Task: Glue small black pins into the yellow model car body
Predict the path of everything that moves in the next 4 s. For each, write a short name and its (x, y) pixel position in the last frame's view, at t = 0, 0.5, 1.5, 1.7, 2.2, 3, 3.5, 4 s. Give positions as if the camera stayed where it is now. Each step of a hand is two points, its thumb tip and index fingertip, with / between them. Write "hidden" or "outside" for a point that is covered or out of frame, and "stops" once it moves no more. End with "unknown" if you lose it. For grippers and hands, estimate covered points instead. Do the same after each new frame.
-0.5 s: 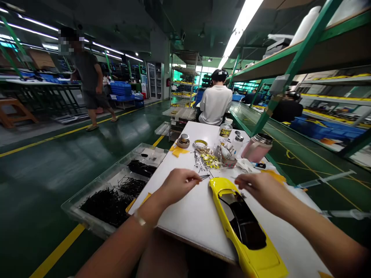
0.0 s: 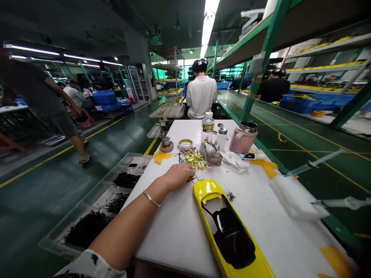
metal tweezers: hidden hidden outside outside outside (321, 247) (306, 244) (331, 236)
glue syringe with purple needle: (339, 203) (342, 203) outside outside (331, 214) (281, 256) (266, 255) (277, 250)
left hand: (187, 176)/(189, 181) (215, 214)/(229, 216) (244, 254)/(262, 259) (247, 252)/(267, 256) (234, 246)/(250, 220) (204, 186)/(202, 178) (202, 187)/(200, 179) (202, 188)/(201, 181)

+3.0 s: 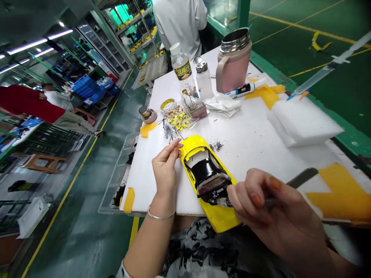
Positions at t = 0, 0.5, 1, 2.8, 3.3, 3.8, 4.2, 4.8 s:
metal tweezers: (287, 188) (271, 186) (309, 171) hidden hidden outside (324, 159) (300, 154)
glue syringe with purple needle: (238, 202) (227, 201) (241, 194) hidden outside outside (284, 160) (259, 158)
right hand: (268, 173)/(267, 207) (255, 175)/(253, 205) (277, 163)/(279, 196) unknown

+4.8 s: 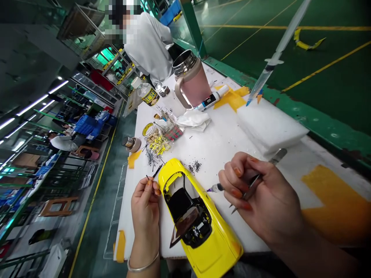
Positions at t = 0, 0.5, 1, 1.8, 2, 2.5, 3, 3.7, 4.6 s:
metal tweezers: (259, 178) (255, 177) (277, 181) (255, 175) (258, 170) (258, 169) (260, 168) (262, 167) (263, 168)
glue syringe with purple needle: (221, 187) (221, 187) (226, 186) (235, 186) (239, 185) (239, 186) (240, 186) (242, 185) (242, 188)
right hand: (244, 158)/(245, 175) (243, 158)/(244, 178) (245, 164)/(245, 194) (236, 158)/(235, 171) (239, 156)/(238, 171) (238, 157)/(236, 171) (237, 158)/(237, 170) (240, 158)/(240, 168) (243, 160)/(243, 169)

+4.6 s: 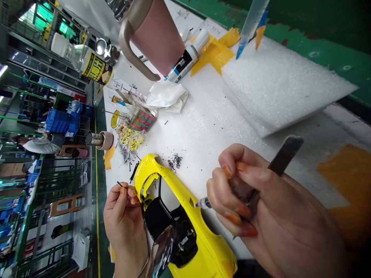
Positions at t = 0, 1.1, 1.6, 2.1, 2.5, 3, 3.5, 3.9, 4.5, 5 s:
metal tweezers: (268, 179) (267, 186) hidden hidden hidden outside outside outside (207, 265) (208, 235)
small black pin: (121, 185) (120, 185) (70, 218) hidden hidden hidden hidden hidden hidden hidden
left hand: (133, 187)/(125, 187) (132, 187)/(126, 186) (86, 216)/(82, 210) outside outside (143, 272)/(128, 247) (154, 263)/(128, 240) (155, 263)/(129, 239) (170, 253)/(126, 236) (172, 251)/(135, 231)

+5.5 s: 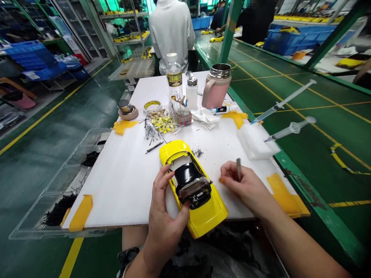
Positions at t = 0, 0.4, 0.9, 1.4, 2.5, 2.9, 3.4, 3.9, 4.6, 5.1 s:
yellow model car body: (191, 186) (189, 182) (178, 173) stops
metal tweezers: (239, 171) (280, 174) (236, 154) (227, 141) (225, 143) (217, 151) (207, 154) (206, 155) (224, 153) (201, 185)
left hand: (187, 202)/(173, 176) (205, 219)/(210, 215) (146, 181)/(149, 169) (135, 156)/(142, 155) (135, 156)/(142, 156) (137, 156)/(143, 157) (138, 157)/(143, 157) (139, 157)/(145, 157) stops
right hand: (220, 176)/(225, 178) (282, 151)/(259, 163) (219, 156)/(220, 157) (213, 144)/(213, 146) (211, 145)/(210, 145) (206, 158)/(201, 161) (202, 163)/(196, 167) (203, 162)/(195, 167) (217, 160)/(204, 159) (207, 182)/(195, 168)

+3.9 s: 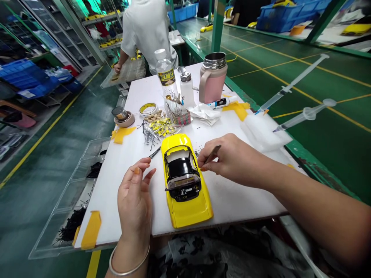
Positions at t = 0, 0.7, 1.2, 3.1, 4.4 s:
metal tweezers: (211, 156) (230, 152) (210, 188) (234, 173) (225, 164)
left hand: (140, 168)/(146, 166) (141, 168)/(146, 166) (143, 167)/(147, 166) (163, 134)/(163, 134) (210, 221)/(209, 222)
right hand: (208, 164)/(201, 171) (224, 160)/(209, 160) (216, 185)/(201, 170) (216, 173)/(228, 186) (210, 174)/(203, 171)

